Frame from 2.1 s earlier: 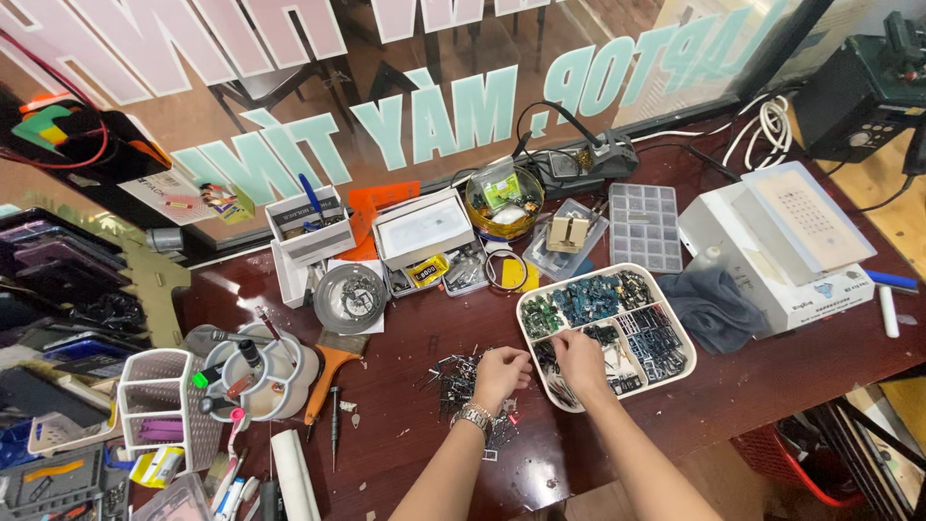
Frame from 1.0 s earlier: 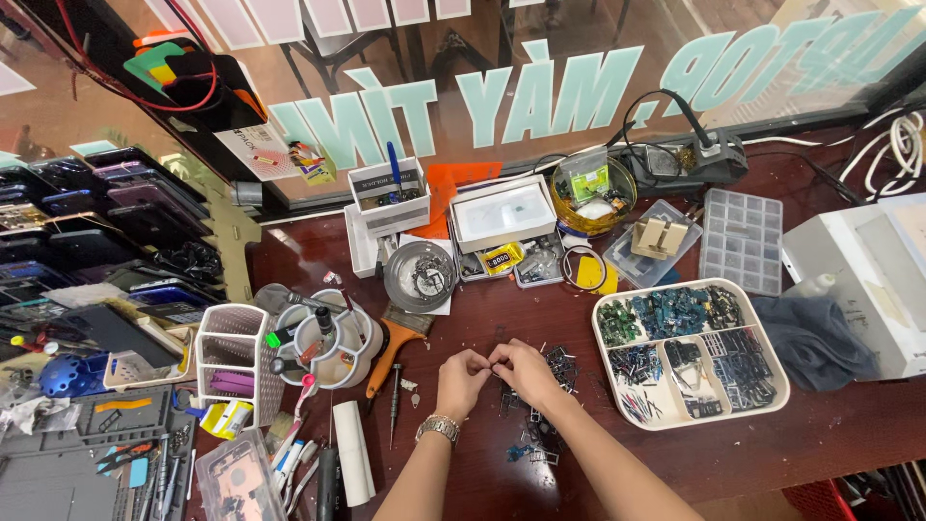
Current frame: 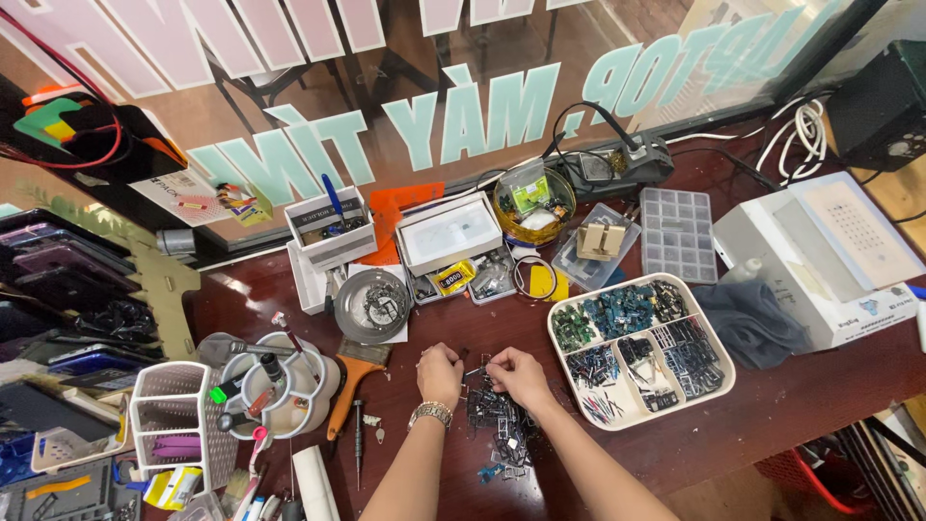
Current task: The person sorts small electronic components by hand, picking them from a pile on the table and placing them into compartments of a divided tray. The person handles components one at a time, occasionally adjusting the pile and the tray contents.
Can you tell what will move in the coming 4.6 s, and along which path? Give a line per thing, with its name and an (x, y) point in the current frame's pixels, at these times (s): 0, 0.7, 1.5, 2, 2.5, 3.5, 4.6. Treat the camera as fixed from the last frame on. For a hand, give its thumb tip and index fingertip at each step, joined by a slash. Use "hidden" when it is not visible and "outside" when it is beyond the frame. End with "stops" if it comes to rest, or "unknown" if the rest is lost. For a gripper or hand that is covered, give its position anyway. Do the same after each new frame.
small black SIM card tray: (476, 372) (549, 344) (690, 342) hidden hidden hidden hidden
left hand: (459, 362)/(453, 360) (547, 349)/(549, 343) (671, 362)/(673, 345) (688, 365)/(685, 355) (683, 372)/(678, 358) (519, 398)/(517, 386) (481, 417)/(473, 401)
right hand: (489, 367)/(491, 368) (554, 346)/(555, 345) (699, 349)/(700, 342) (711, 350)/(715, 337) (698, 346)/(695, 336) (549, 385)/(537, 372) (522, 414)/(519, 383)

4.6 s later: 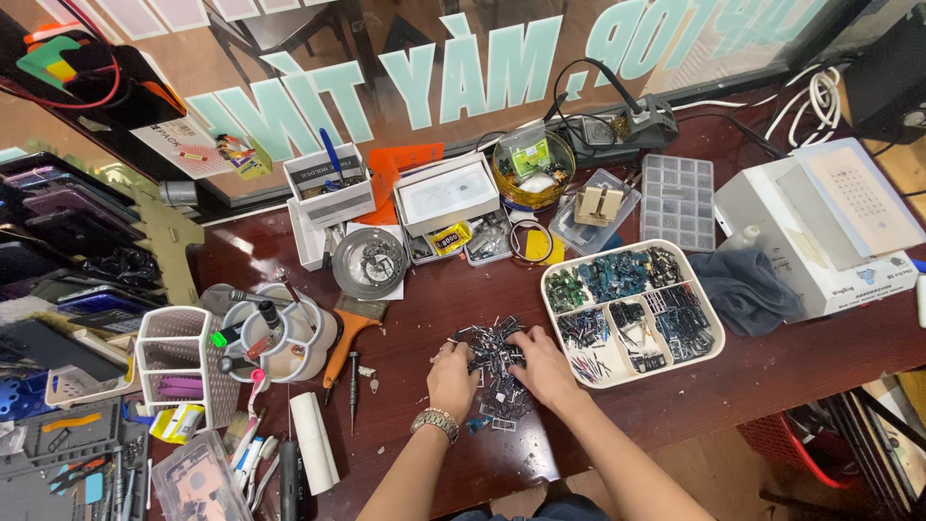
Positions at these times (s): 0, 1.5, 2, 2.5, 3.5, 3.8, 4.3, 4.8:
small black SIM card tray: hidden (507, 351) (511, 356) (497, 346) (639, 333) (680, 321) hidden hidden
left hand: (477, 374)/(469, 358) (476, 358)/(471, 355) (471, 369)/(462, 349) (486, 341)/(484, 337) (634, 327)/(636, 326) (659, 325)/(661, 319) (679, 332)/(683, 315) (586, 316)/(592, 311)
right hand: (517, 371)/(515, 341) (518, 350)/(518, 349) (523, 353)/(523, 353) (514, 353)/(513, 350) (641, 344)/(639, 344) (692, 328)/(694, 329) (706, 319)/(709, 309) (606, 322)/(608, 314)

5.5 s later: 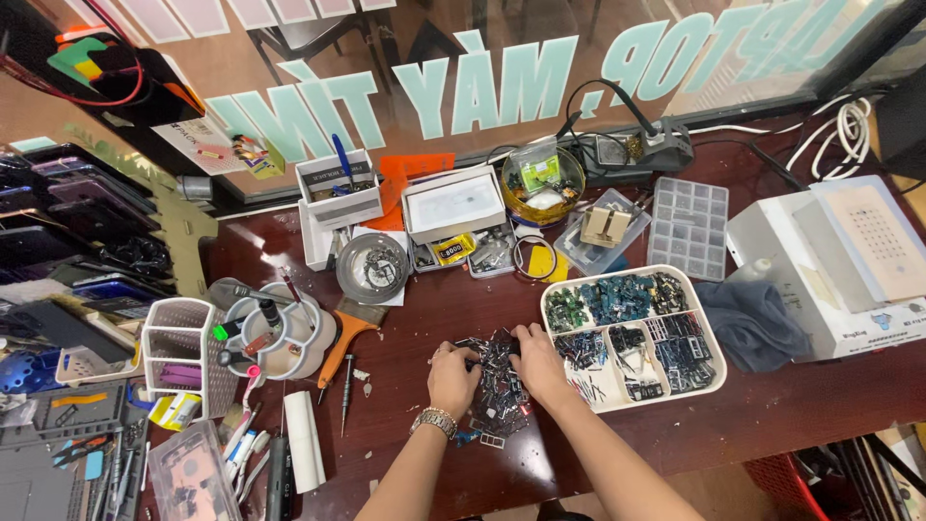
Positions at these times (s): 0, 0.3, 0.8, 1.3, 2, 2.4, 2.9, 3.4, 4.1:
small black SIM card tray: hidden (505, 352) (534, 337) (551, 352) (557, 337) (633, 340) (682, 327) (685, 309) (686, 333)
left hand: (478, 369)/(475, 358) (484, 350)/(483, 343) (505, 342)/(505, 336) (519, 358)/(521, 351) (551, 326)/(554, 322) (630, 336)/(629, 331) (653, 322)/(652, 320) (674, 325)/(671, 315) (653, 325)/(651, 324)
right hand: (512, 359)/(516, 334) (510, 361)/(516, 356) (543, 343)/(542, 342) (555, 353)/(556, 353) (566, 344)/(563, 343) (636, 351)/(636, 348) (697, 335)/(691, 330) (698, 316)/(699, 303) (690, 348)/(695, 334)

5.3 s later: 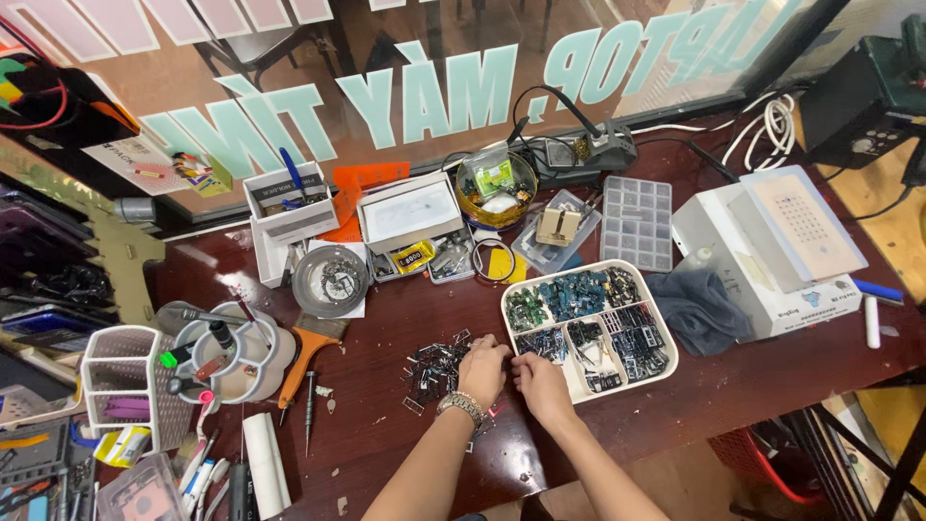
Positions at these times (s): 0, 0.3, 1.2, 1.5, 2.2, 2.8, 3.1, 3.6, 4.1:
small black SIM card tray: hidden hidden hidden (480, 370) (478, 344) (573, 334) (638, 329) (630, 322) hidden
left hand: (498, 374)/(506, 360) (492, 370)/(493, 361) (464, 370)/(465, 364) (459, 364)/(461, 365) (474, 348)/(477, 349) (571, 332)/(572, 330) (614, 343)/(619, 337) (617, 336)/(620, 328) (461, 345)/(462, 340)
right hand: (522, 364)/(514, 363) (520, 374)/(516, 364) (492, 394)/(500, 386) (486, 381)/(485, 374) (484, 358)/(484, 343) (578, 340)/(575, 336) (649, 334)/(651, 330) (636, 332)/(645, 329) (516, 357)/(515, 351)

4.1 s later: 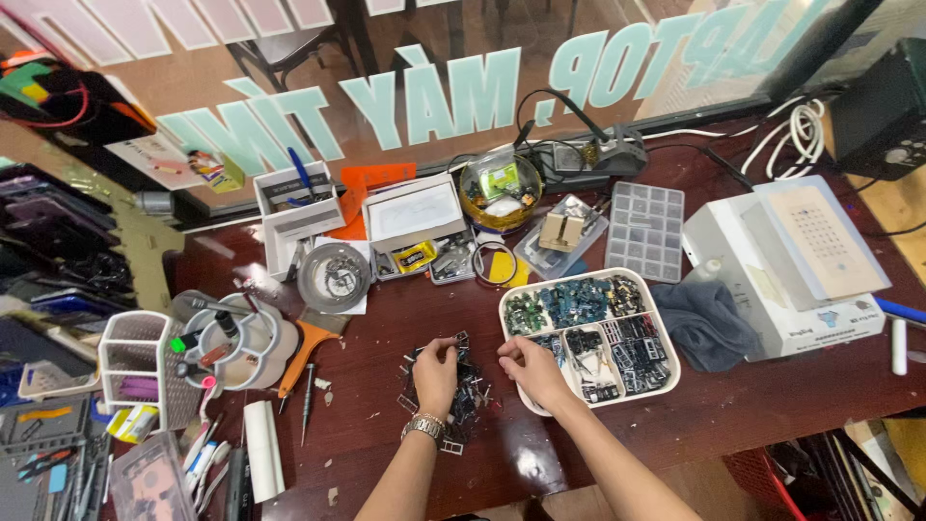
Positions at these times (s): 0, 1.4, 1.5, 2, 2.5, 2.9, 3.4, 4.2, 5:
small black SIM card tray: hidden (453, 356) (454, 356) (448, 344) (456, 344) (503, 347) (598, 352) (645, 343) hidden
left hand: (450, 348)/(452, 343) (420, 397)/(419, 389) (423, 392)/(421, 388) (435, 350)/(441, 350) (447, 343)/(452, 344) (496, 341)/(499, 344) (591, 348)/(589, 343) (627, 360)/(631, 334) (447, 353)/(446, 348)
right hand: (504, 363)/(504, 357) (455, 363)/(450, 372) (457, 362)/(451, 372) (453, 358)/(452, 349) (467, 359)/(466, 349) (506, 355)/(504, 347) (603, 355)/(600, 350) (652, 358)/(656, 345) (503, 353)/(501, 346)

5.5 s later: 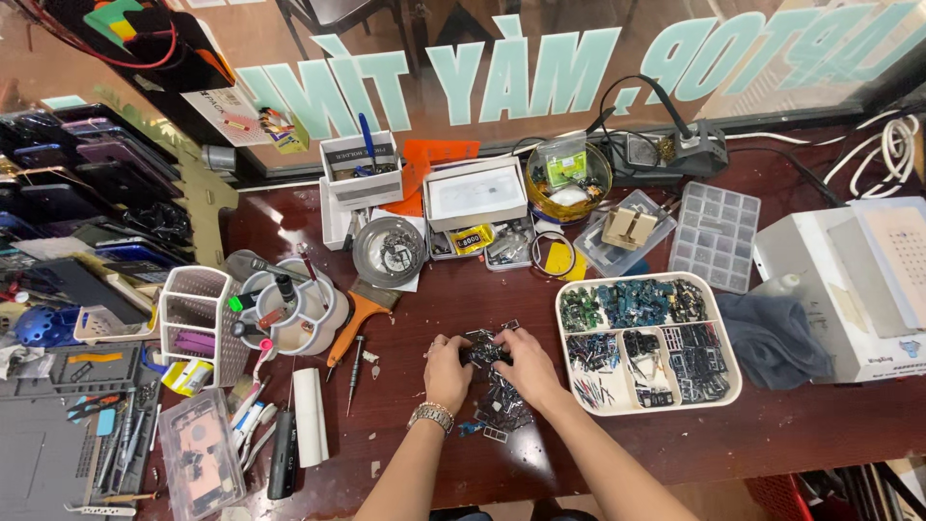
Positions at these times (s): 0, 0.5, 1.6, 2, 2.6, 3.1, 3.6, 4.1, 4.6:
thin small phone component: hidden hidden hidden (470, 321) (486, 324) (504, 322) (547, 338) (594, 336) hidden
left hand: (467, 367)/(465, 346) (464, 360)/(460, 347) (460, 334)/(457, 332) (463, 328)/(460, 323) (482, 330)/(484, 328) (500, 330)/(503, 328) (546, 345)/(546, 342) (579, 345)/(582, 343) (488, 330)/(486, 323)
right hand: (499, 369)/(500, 346) (492, 357)/(494, 342) (478, 340)/(484, 331) (483, 340)/(485, 327) (493, 326)/(490, 320) (516, 325)/(510, 318) (551, 343)/(549, 335) (604, 336)/(605, 329) (522, 327)/(510, 310)

